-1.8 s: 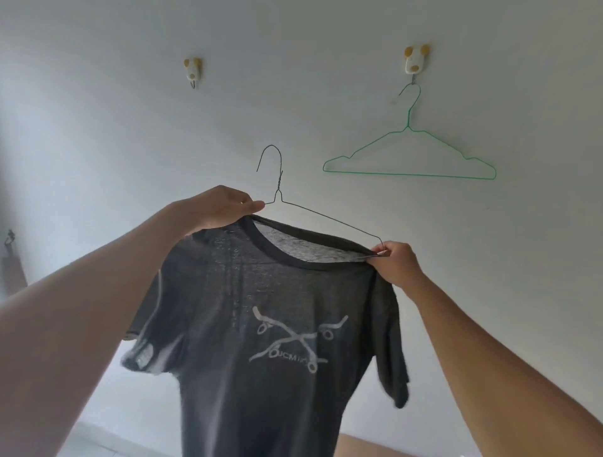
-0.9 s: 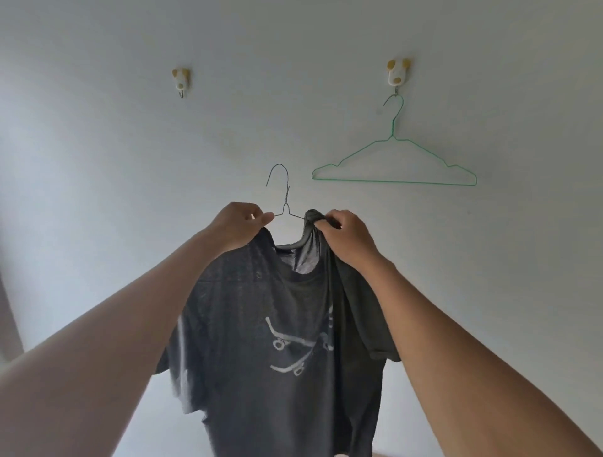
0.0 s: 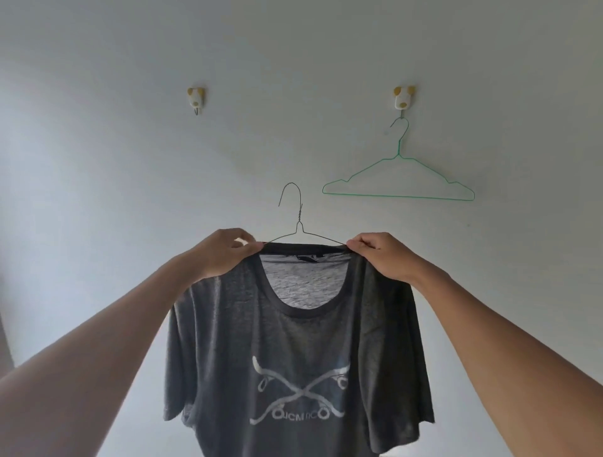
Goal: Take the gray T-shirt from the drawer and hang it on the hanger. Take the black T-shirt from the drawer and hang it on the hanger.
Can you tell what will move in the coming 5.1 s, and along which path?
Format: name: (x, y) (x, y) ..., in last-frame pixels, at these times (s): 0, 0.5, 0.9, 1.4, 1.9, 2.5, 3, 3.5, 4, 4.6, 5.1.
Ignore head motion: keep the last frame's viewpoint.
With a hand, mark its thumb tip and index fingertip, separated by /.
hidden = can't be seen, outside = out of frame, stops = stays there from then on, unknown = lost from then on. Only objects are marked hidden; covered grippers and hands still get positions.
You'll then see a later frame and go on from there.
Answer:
gray T-shirt with skateboard print: (297, 372) (316, 364) (347, 352) (287, 324) (157, 220) (140, 184) (152, 199) (188, 255) stops
thin metal wire hanger: (300, 236) (304, 229) (302, 216) (271, 201) (208, 158) (200, 131) (202, 146) stops
left hand: (261, 240)/(255, 248) (271, 223)/(254, 245) (269, 214)/(244, 239) (229, 201)/(228, 213) (168, 160)/(175, 165) (168, 133)/(173, 137) (174, 157)/(176, 155) (202, 182)/(202, 175) (260, 302)/(262, 301) outside outside
right hand: (347, 242)/(342, 253) (370, 240)/(356, 244) (367, 225)/(353, 230) (320, 214)/(312, 219) (238, 164)/(238, 171) (221, 134)/(225, 138) (224, 155)/(228, 156) (238, 184)/(239, 180) (291, 303)/(286, 299) outside outside

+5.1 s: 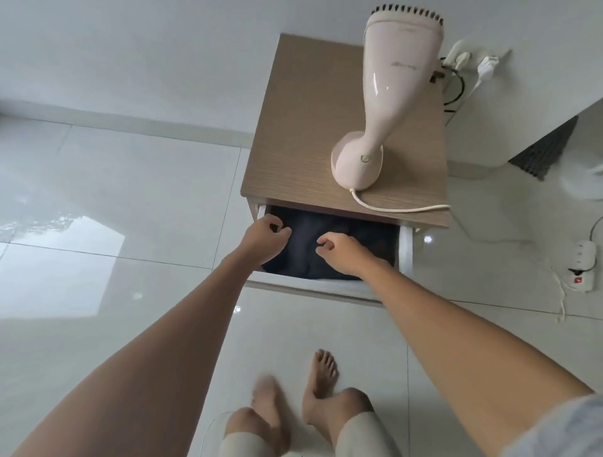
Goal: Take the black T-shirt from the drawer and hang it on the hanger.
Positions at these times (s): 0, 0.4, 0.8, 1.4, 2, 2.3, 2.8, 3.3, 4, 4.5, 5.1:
black T-shirt: (316, 245) (323, 239) (306, 236) hidden hidden hidden hidden hidden hidden hidden hidden
left hand: (289, 227)/(282, 221) (288, 247)/(276, 229) (289, 251)/(269, 249) outside/(265, 29) unknown
right hand: (317, 247)/(317, 240) (299, 252)/(301, 235) (311, 242)/(311, 239) (308, 143)/(336, 157) unknown

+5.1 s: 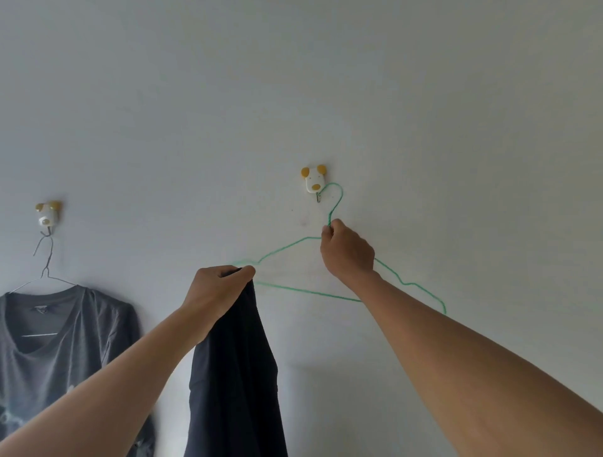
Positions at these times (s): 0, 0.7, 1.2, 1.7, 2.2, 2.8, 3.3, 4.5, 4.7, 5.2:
green wire hanger: (325, 259) (342, 340) (307, 335) (240, 310) (189, 370) (126, 373) (58, 357) (120, 384) (112, 397) (70, 414)
black T-shirt: (236, 377) outside outside outside outside outside outside outside outside outside
left hand: (248, 275)/(242, 291) (189, 293)/(190, 301) (131, 315)/(128, 311) (143, 320)/(153, 311) (158, 314)/(158, 305) (96, 336)/(111, 339) (49, 327)/(55, 347) (119, 356)/(108, 405) (113, 380)/(115, 379) (115, 400)/(72, 402)
right hand: (331, 225)/(333, 237) (368, 300)/(369, 326) (328, 277)/(338, 300) (258, 244)/(272, 267) (201, 292)/(210, 321) (196, 378)/(219, 393) outside (288, 367)/(274, 376) (311, 322)/(276, 368) (269, 396)/(270, 379)

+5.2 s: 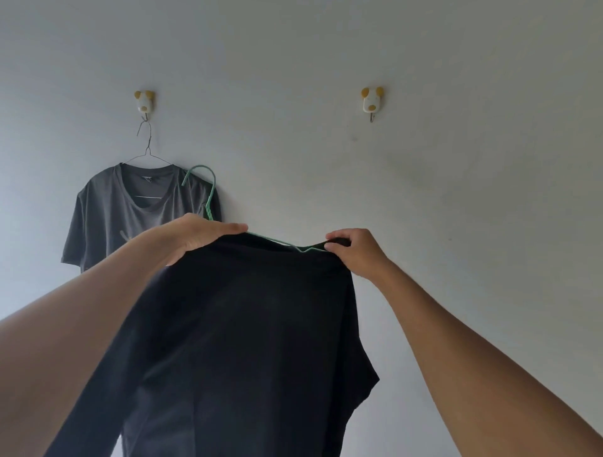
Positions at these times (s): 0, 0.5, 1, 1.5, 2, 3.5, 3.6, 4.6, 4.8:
thin metal wire hanger: (148, 156) (148, 156) (148, 156) (148, 156) (148, 156) (148, 156) (148, 156) (151, 122) (175, 127)
green wire hanger: (226, 226) (224, 214) (188, 214) (185, 223) (143, 214) (141, 160) (140, 159) (144, 129) (166, 134)
black T-shirt: (250, 349) (253, 347) (248, 350) (240, 358) (204, 355) (203, 257) (203, 258) (210, 244) (229, 255)
left hand: (247, 225)/(207, 230) (256, 212)/(212, 225) (216, 213)/(173, 229) (177, 225)/(143, 246) (119, 208)/(76, 235) (121, 172)/(119, 172) (119, 172)/(117, 167) (111, 142)/(111, 149) (130, 148)/(131, 155)
right hand: (326, 245)/(325, 238) (268, 208)/(275, 215) (279, 231)/(279, 240) (271, 225)/(281, 250) (213, 220)/(224, 225) (169, 167)/(179, 173) (169, 167)/(181, 169) (177, 137)/(201, 141) (205, 145)/(229, 150)

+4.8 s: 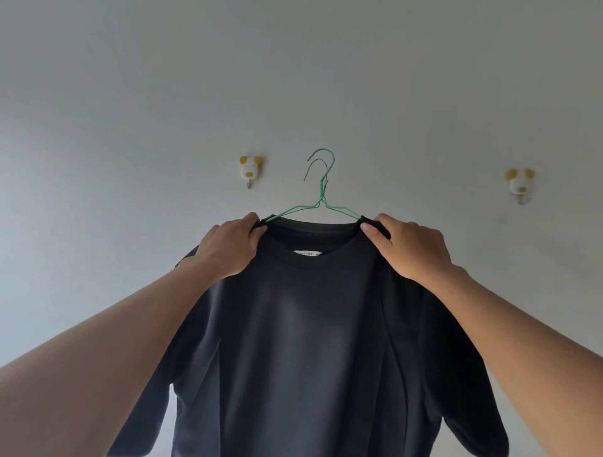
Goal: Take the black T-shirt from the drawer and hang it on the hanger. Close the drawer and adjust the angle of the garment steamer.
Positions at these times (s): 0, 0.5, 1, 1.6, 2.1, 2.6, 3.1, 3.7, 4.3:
thin metal wire hanger: (322, 200) (483, 216) (567, 231) (547, 217) (531, 243) (531, 243) (531, 243) hidden hidden
green wire hanger: (321, 208) (500, 228) (586, 243) (558, 227) (530, 252) (556, 256) (556, 256) hidden hidden
black T-shirt: (306, 349) (499, 414) (585, 425) (558, 347) (532, 357) (392, 380) stops
left hand: (261, 221)/(253, 229) (404, 247)/(390, 259) (484, 259)/(469, 270) (492, 237)/(484, 246) (469, 268)/(461, 264) (515, 308)/(488, 277) outside unknown
right hand: (367, 224)/(380, 229) (567, 251)/(549, 247) outside (597, 233)/(585, 240) (560, 270)/(563, 269) outside/(599, 288) outside unknown

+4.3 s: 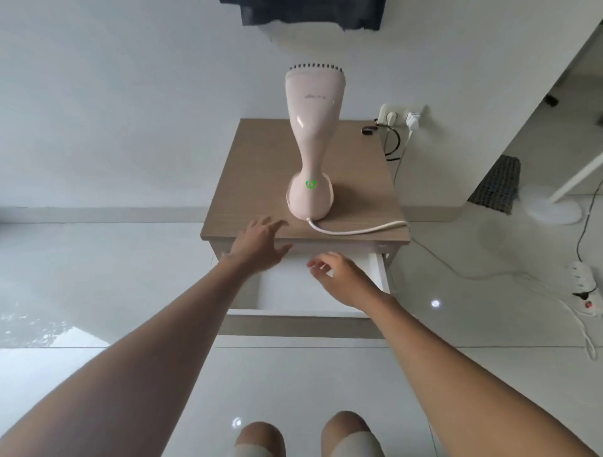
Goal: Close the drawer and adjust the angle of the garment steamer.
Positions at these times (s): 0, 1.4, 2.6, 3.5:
white drawer with wood front: (301, 292) (306, 266) (316, 267) hidden
pink garment steamer: (313, 146) (313, 146) (319, 132) (312, 88)
left hand: (291, 244)/(286, 225) (282, 235)/(281, 235) (312, 192)/(295, 153) (307, 136)/(288, 109)
right hand: (312, 268)/(308, 269) (296, 262)/(298, 253) (318, 166)/(320, 147) (306, 116)/(319, 101)

